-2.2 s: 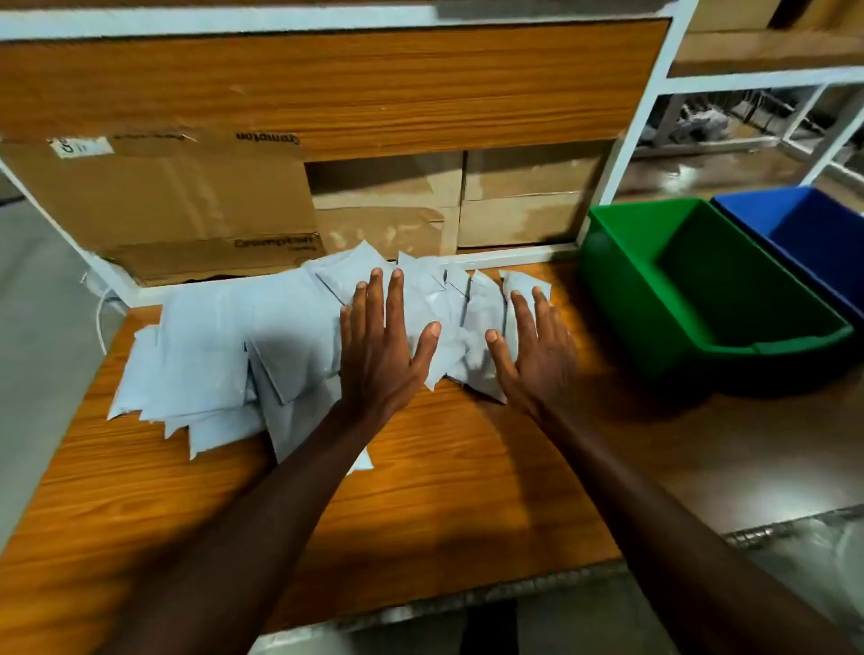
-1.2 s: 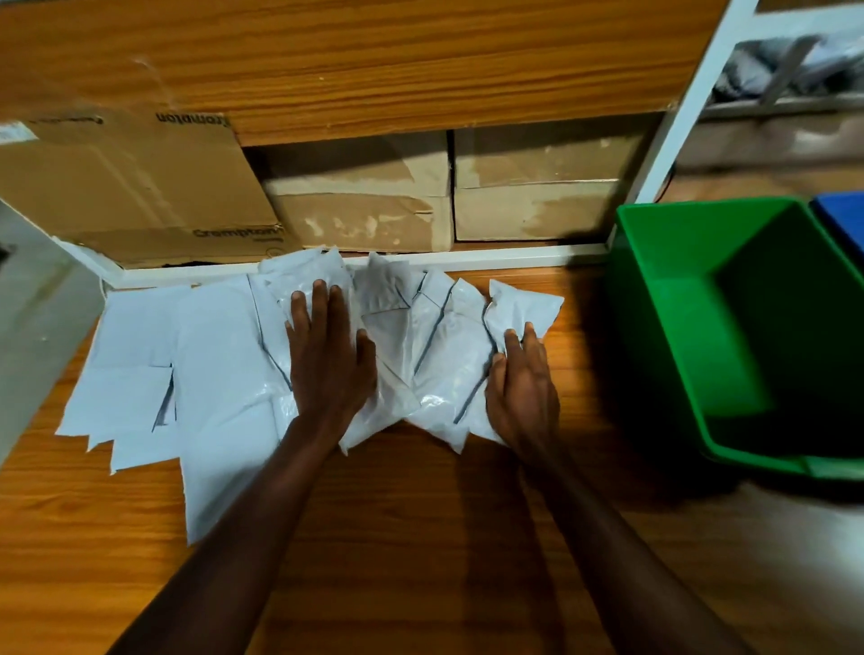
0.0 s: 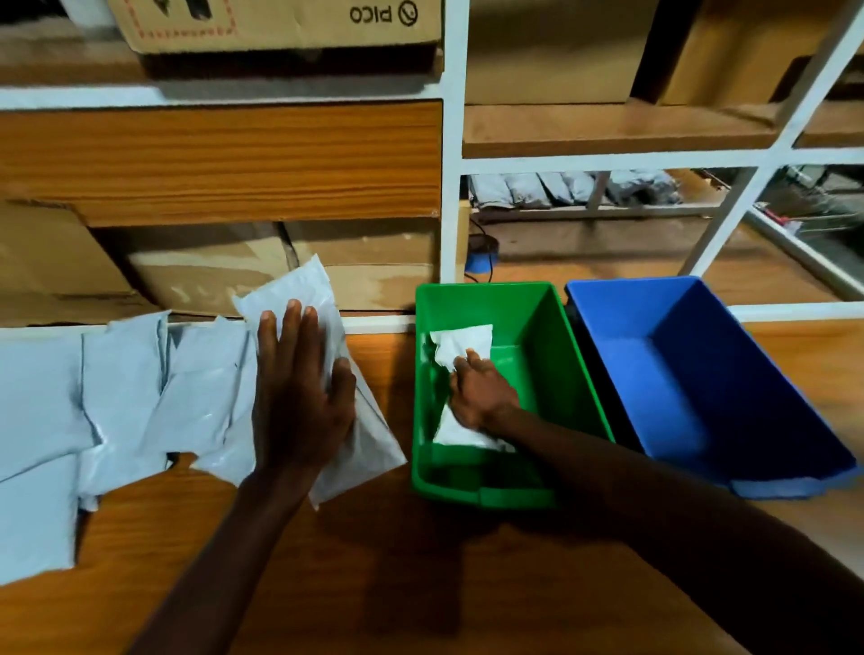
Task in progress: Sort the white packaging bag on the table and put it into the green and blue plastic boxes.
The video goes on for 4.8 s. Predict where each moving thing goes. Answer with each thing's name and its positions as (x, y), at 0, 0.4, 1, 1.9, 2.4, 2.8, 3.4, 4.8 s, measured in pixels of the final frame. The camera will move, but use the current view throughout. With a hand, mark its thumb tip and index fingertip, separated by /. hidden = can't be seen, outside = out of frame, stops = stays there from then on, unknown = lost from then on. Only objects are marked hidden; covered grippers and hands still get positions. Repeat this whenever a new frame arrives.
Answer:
white packaging bag: (321, 378) (329, 379) (502, 365) (512, 404) (515, 397) stops
white packaging bag: (279, 411) (279, 411) (279, 411) (279, 411) (279, 411) (279, 411) (277, 412) (453, 391)
white packaging bag: (196, 388) (196, 388) (196, 388) (196, 388) (196, 388) (196, 388) (202, 378) (353, 365)
left hand: (337, 356)/(306, 309) (339, 359)/(310, 309) (530, 354)/(516, 307) (553, 379)/(533, 347) (219, 494)/(206, 438) (187, 403)/(186, 362) (223, 392)/(232, 357) (384, 359)/(371, 310)
right hand: (452, 377)/(459, 370) (433, 390)/(446, 362) (573, 455)/(605, 417) (579, 449)/(610, 413) (288, 478)/(324, 420) (223, 415)/(269, 382) (237, 414)/(286, 385) (430, 386)/(444, 351)

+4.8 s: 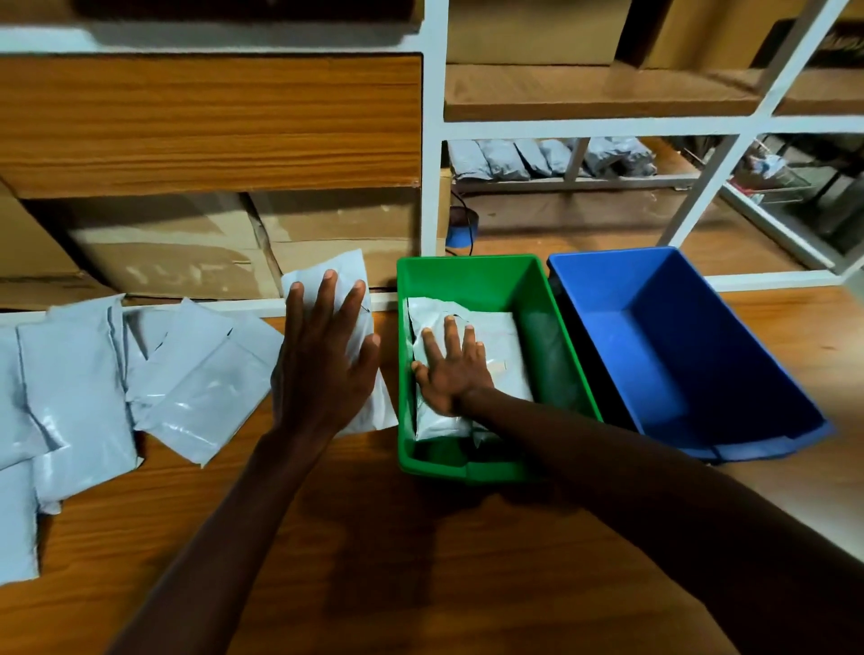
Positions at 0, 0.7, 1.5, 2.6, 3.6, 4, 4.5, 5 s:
white packaging bag: (337, 344) (512, 355) (502, 358) stops
white packaging bag: (216, 392) (216, 392) (216, 392) (233, 374) (268, 376) (577, 449) (714, 345) (596, 354)
white packaging bag: (78, 398) (78, 398) (78, 398) (62, 376) (131, 356) (427, 404) (601, 341) (574, 305)
left hand: (370, 337)/(353, 286) (539, 355)/(529, 313) (535, 347)/(523, 305) (107, 387)/(78, 351) (178, 365)/(164, 319) (466, 415)/(463, 357) (616, 347)/(609, 299) (582, 307)/(562, 268)
right hand: (416, 363)/(428, 327) (582, 438)/(605, 396) (577, 420)/(600, 377) (188, 362)/(243, 342) (222, 376)/(271, 327) (534, 440)/(580, 379) (679, 343)/(699, 295) (576, 353)/(579, 322)

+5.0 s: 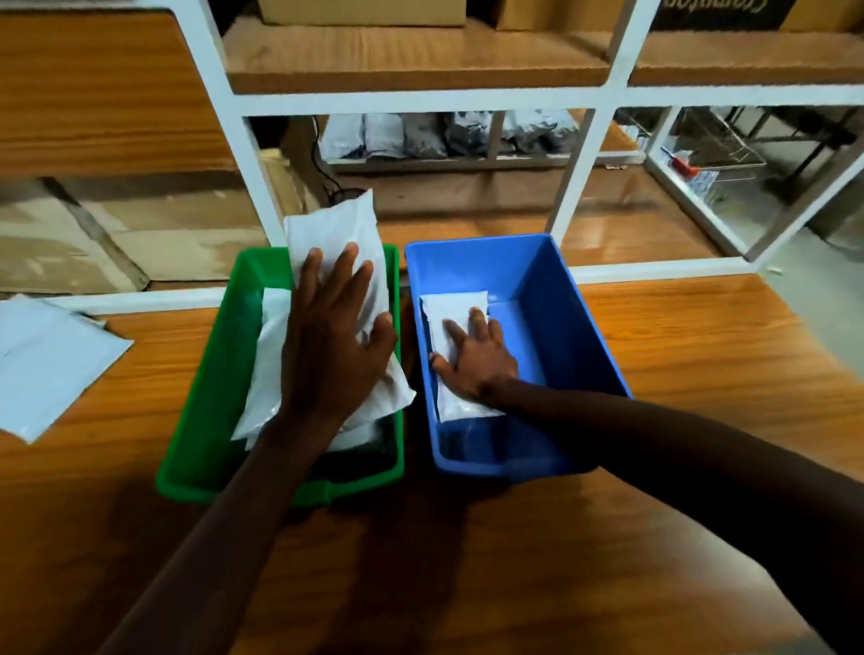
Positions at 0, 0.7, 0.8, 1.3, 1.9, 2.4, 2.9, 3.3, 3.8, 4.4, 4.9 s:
white packaging bag: (346, 313) (474, 312) (498, 323) (507, 351) (514, 339) stops
white packaging bag: outside outside outside outside outside outside outside outside outside outside (226, 562)
white packaging bag: hidden hidden hidden hidden hidden hidden hidden outside outside outside (5, 511)
left hand: (378, 312)/(363, 267) (504, 320)/(486, 271) (529, 330)/(510, 283) (544, 360)/(526, 316) (281, 542)/(270, 465) outside outside outside outside outside (63, 505)/(108, 417)
right hand: (434, 354)/(449, 319) (562, 383)/(585, 323) (576, 404)/(602, 348) (574, 403)/(602, 352) (333, 535)/(362, 458) outside outside outside outside outside (178, 577)/(232, 508)

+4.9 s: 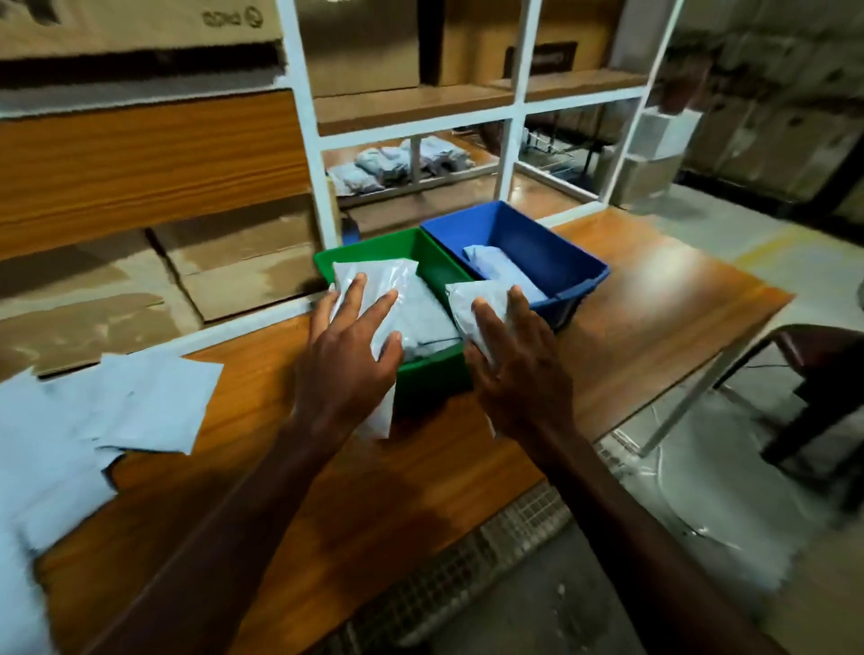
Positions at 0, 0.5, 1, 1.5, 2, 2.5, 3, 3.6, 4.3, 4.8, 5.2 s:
white packaging bag: (486, 338) (542, 238) (479, 285) (485, 285) (481, 276) (481, 276) (481, 276) hidden hidden hidden hidden
white packaging bag: (371, 340) (475, 264) (454, 261) (457, 257) (517, 258) (513, 274) (515, 268) stops
white packaging bag: (22, 438) (22, 438) (22, 438) (22, 438) (22, 438) (22, 438) (22, 438) (22, 438) (22, 438) (27, 449) (62, 427)
left hand: (395, 334)/(389, 290) (491, 257)/(482, 227) (467, 248)/(445, 225) (471, 240)/(454, 217) (529, 247)/(513, 231) (537, 255)/(515, 245) (518, 297)/(491, 279) (145, 620)/(84, 591) (18, 579)/outside outside outside
right hand: (474, 342)/(485, 301) (530, 239)/(531, 211) (462, 272)/(458, 261) (467, 263)/(463, 249) (576, 257)/(566, 237) (575, 259)/(568, 234) (551, 272)/(541, 253) (238, 488)/(237, 442) outside outside/(1, 454) (37, 462)/(43, 421)

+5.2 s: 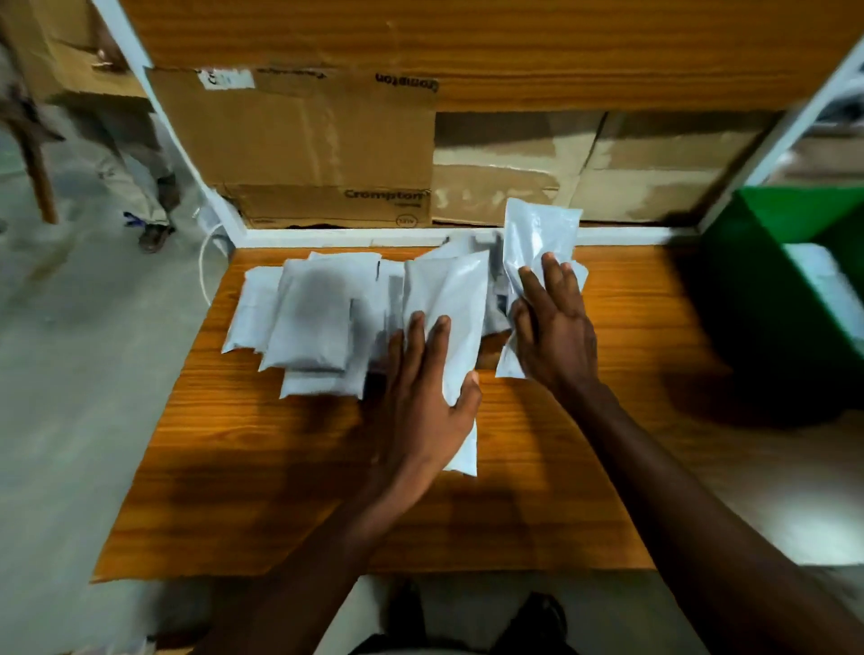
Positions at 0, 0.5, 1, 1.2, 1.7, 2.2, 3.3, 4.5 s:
white packaging bag: (536, 284) outside outside outside outside outside outside outside
long white packaging bag: (445, 351) (809, 367) outside outside outside outside outside outside
left hand: (475, 375)/(443, 316) (833, 401)/(806, 328) outside outside outside outside outside (536, 511)/(496, 473)
right hand: (522, 306)/(527, 272) outside outside outside outside outside outside (555, 450)/(542, 393)

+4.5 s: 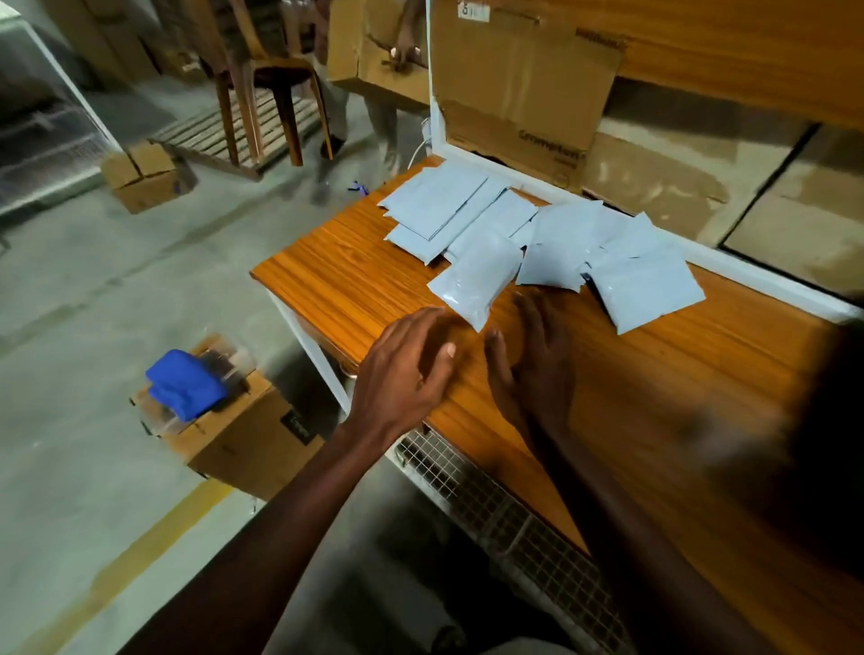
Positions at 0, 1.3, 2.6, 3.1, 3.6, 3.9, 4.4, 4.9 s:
small white packaging bag: (477, 277) (483, 261) outside outside outside outside outside outside
white packaging bag: (435, 199) (412, 165) outside outside outside outside outside outside
left hand: (448, 344)/(442, 308) (435, 193)/(447, 169) outside outside outside outside outside outside
right hand: (494, 327)/(521, 297) (454, 257)/(488, 239) outside outside outside outside outside outside

